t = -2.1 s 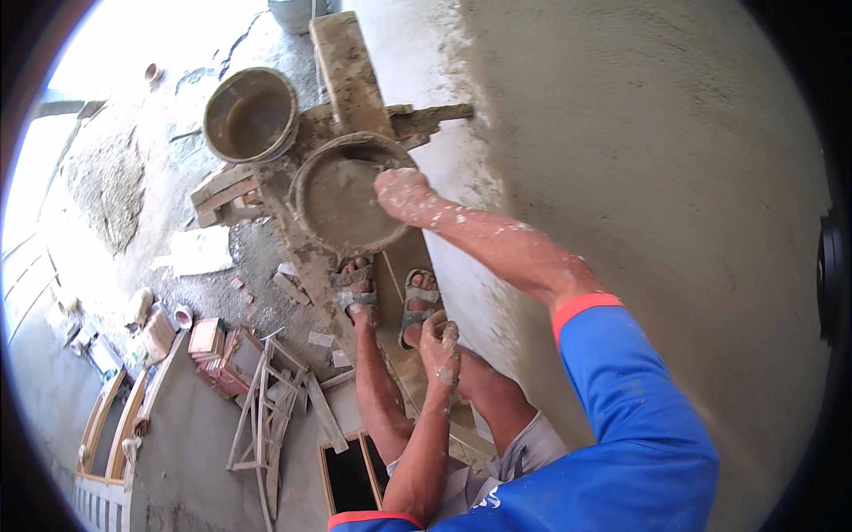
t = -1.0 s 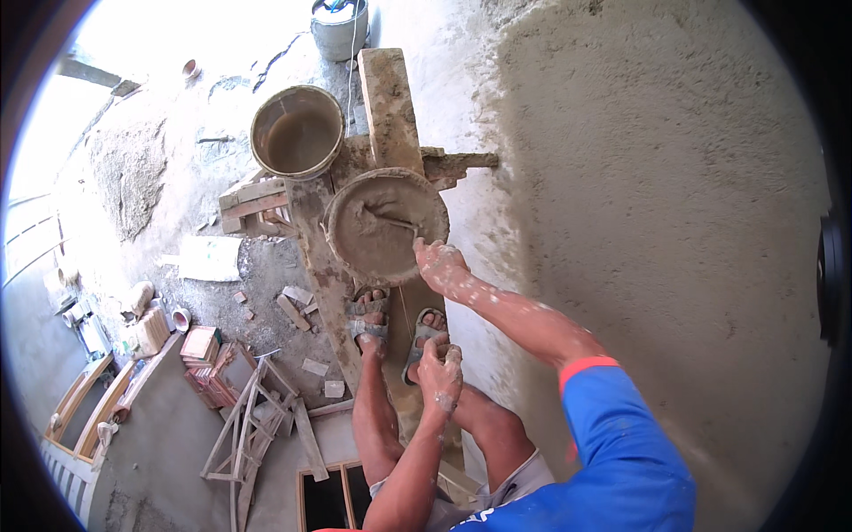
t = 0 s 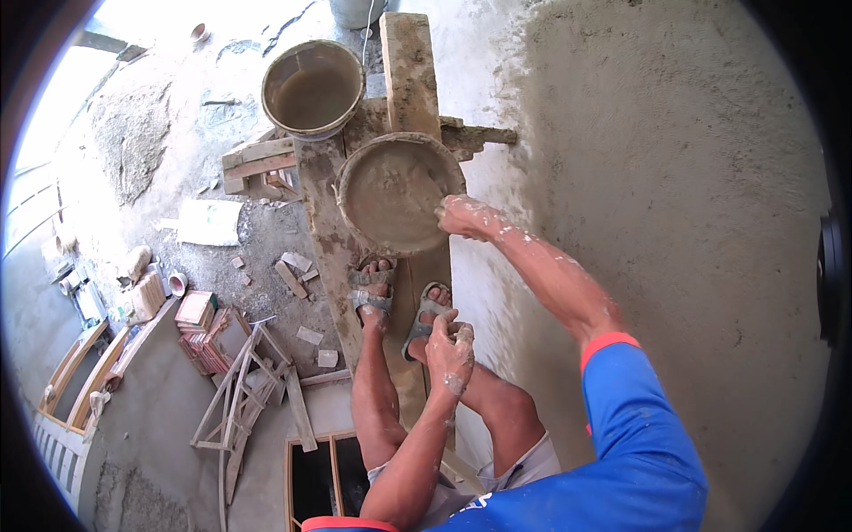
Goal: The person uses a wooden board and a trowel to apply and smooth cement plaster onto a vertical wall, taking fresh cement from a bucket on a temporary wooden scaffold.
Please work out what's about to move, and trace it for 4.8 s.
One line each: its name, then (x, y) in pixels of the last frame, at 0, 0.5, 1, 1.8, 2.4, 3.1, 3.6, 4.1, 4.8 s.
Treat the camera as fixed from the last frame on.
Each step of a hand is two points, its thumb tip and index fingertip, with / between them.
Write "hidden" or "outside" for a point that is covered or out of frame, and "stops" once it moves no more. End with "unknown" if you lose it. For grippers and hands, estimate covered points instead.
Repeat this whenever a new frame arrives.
pointed trowel with wooden handle: (426, 194) (431, 232) (418, 192) (411, 201) (420, 198) (413, 210) (420, 192) (414, 218) (419, 198)
blue and white plastic water bucket: (313, 92) (313, 92) (313, 92) (313, 92) (319, 89) (259, 128) (259, 248) (282, 247) (276, 231)
left hand: (464, 328)/(453, 312) (464, 331)/(450, 316) (464, 329)/(451, 315) (296, 159)/(270, 122) (304, 143)/(315, 122) (249, 200)/(246, 192) (255, 336)/(252, 324) (271, 340)/(272, 326) (267, 319)/(263, 311)
right hand: (449, 225)/(449, 225) (432, 248)/(427, 244) (445, 244)/(446, 220) (434, 242)/(432, 232) (438, 237)/(437, 225) (447, 249)/(448, 240) (440, 232)/(438, 223) (433, 251)/(429, 240) (438, 237)/(437, 228)

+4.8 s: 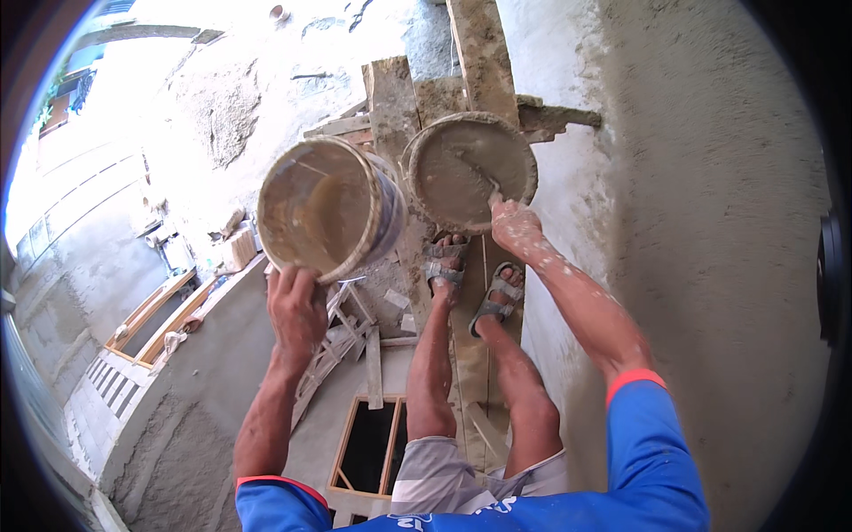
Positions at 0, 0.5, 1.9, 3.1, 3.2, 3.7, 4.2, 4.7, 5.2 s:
pointed trowel with wooden handle: (485, 178) (485, 187) (481, 177) (473, 169) (472, 176) (485, 173) (464, 192) (514, 186) (499, 170)
blue and white plastic water bucket: (329, 210) (339, 81) (358, 85) stops
left hand: (321, 285)/(317, 278) (340, 120)/(336, 113) (415, 214)/(405, 197) (396, 183)/(372, 178) (397, 181)/(372, 177) (400, 185)/(376, 177) (384, 192)/(357, 185) (401, 184)/(374, 175) (402, 184)/(375, 175)
right hand: (502, 218)/(502, 209) (528, 222)/(526, 211) (518, 226)/(510, 199) (508, 224)/(502, 196) (503, 220)/(499, 198) (521, 228)/(518, 210) (504, 229)/(498, 211) (558, 238)/(565, 216) (524, 188)/(533, 177)

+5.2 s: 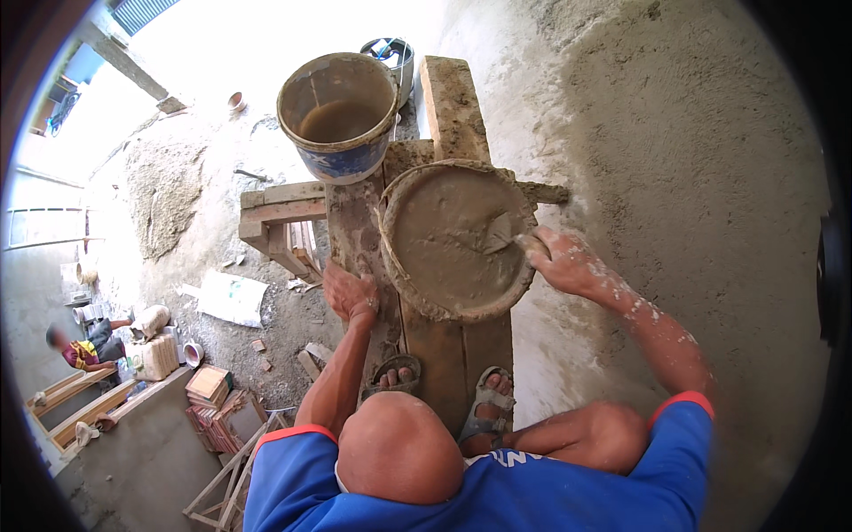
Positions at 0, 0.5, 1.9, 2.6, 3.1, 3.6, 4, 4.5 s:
pointed trowel with wooden handle: (501, 235) (498, 249) (551, 180) (477, 238) (509, 117) (621, 66) (535, 217) (476, 241)
left hand: (360, 274)/(328, 259) (360, 279)/(330, 264) (354, 275)/(325, 264) (358, 278)/(327, 263) (366, 273)/(335, 265) (350, 286)/(320, 277) (357, 276)/(326, 263) (359, 272)/(327, 263)
right hand: (536, 253)/(541, 241) (541, 278)/(548, 266) (618, 231)/(613, 197) (536, 283)/(534, 253) (577, 175)/(581, 146) (642, 103)/(651, 97) (601, 254)/(593, 229) (539, 283)/(539, 255)

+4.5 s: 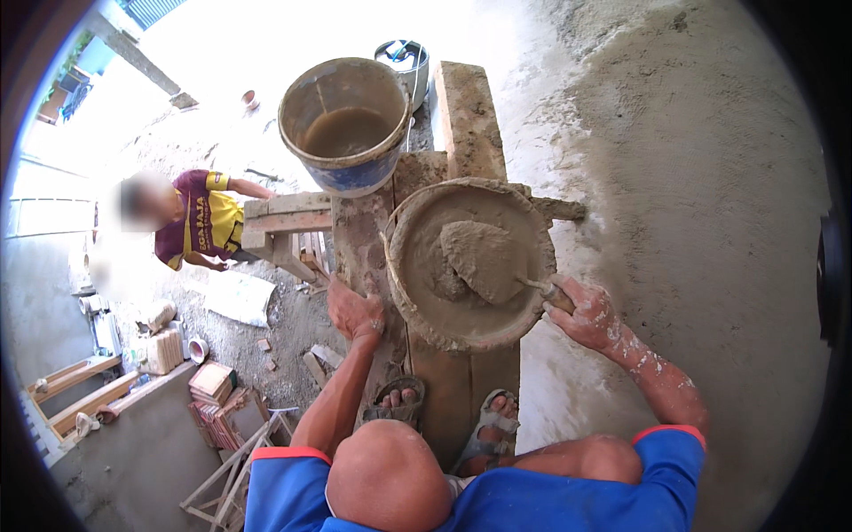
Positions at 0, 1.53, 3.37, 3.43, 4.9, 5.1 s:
pointed trowel with wooden handle: (490, 263) (542, 242) (575, 228) (565, 234) (721, 95) (555, 249)
right hand: (553, 310)/(554, 281) (596, 278)/(590, 258) (634, 284)/(629, 250) (618, 292)/(613, 260) (748, 159)/(749, 144) (627, 302)/(620, 276)

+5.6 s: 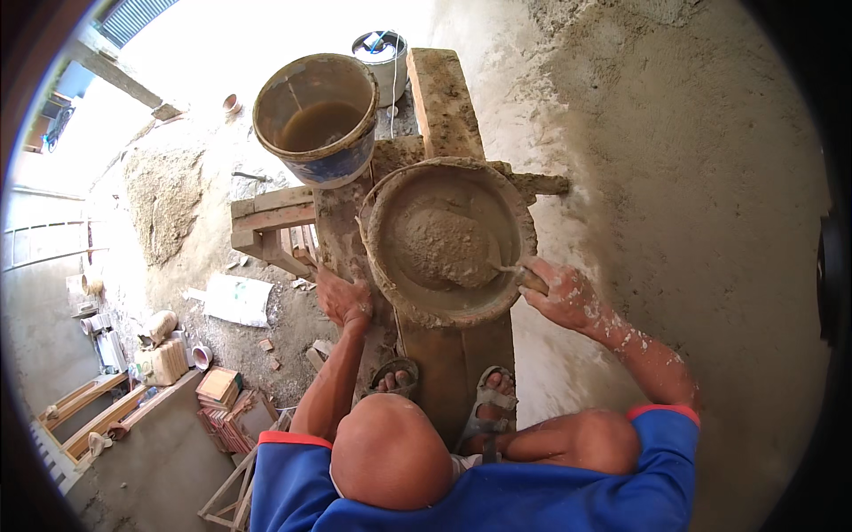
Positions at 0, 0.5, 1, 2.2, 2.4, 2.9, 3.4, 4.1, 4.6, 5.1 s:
pointed trowel with wooden handle: (463, 253) (487, 223) (640, 139) (495, 242) (495, 241) (704, 173) (496, 250) (506, 222) (673, 152) (484, 246)
left hand: (353, 277)/(321, 266) (358, 269)/(323, 263) (349, 277)/(324, 270) (352, 266)/(318, 261) (341, 271)/(309, 266) (324, 277)/(297, 271) (344, 278)/(318, 273) (339, 270)/(317, 262) (335, 285)/(317, 280) (349, 276)/(320, 265)
right hand: (528, 294)/(524, 263) (552, 275)/(553, 243) (652, 176)/(659, 169) (553, 283)/(554, 262) (567, 299)/(573, 266) (711, 233)/(719, 218) (552, 278)/(543, 256) (580, 282)/(584, 245) (698, 218)/(704, 196) (535, 287)/(526, 261)

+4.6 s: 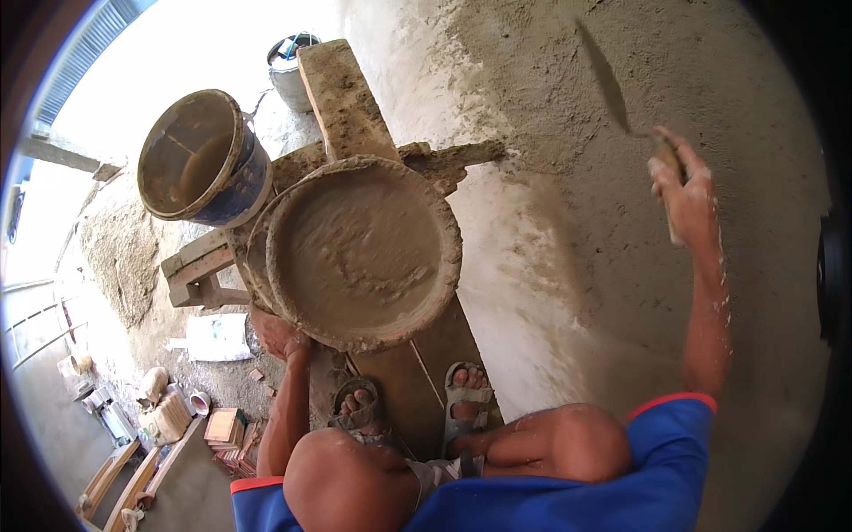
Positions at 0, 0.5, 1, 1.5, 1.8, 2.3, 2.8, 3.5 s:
pointed trowel with wooden handle: (611, 90) (406, 247) (420, 235) (600, 213) (568, 210) (399, 277) (414, 260) (709, 217)
left hand: (284, 313)/(266, 311) (292, 302)/(262, 297) (301, 296)/(269, 293) (283, 300)/(262, 297) (274, 304)/(259, 300) (297, 295)/(266, 295) (300, 299)/(267, 294) (268, 296)/(248, 294)
right hand: (657, 162)/(660, 135) (473, 281)/(457, 254) (489, 292)/(494, 263) (613, 256)/(616, 244) (630, 282)/(632, 239) (456, 301)/(442, 273) (491, 306)/(488, 275) (711, 291)/(719, 274)

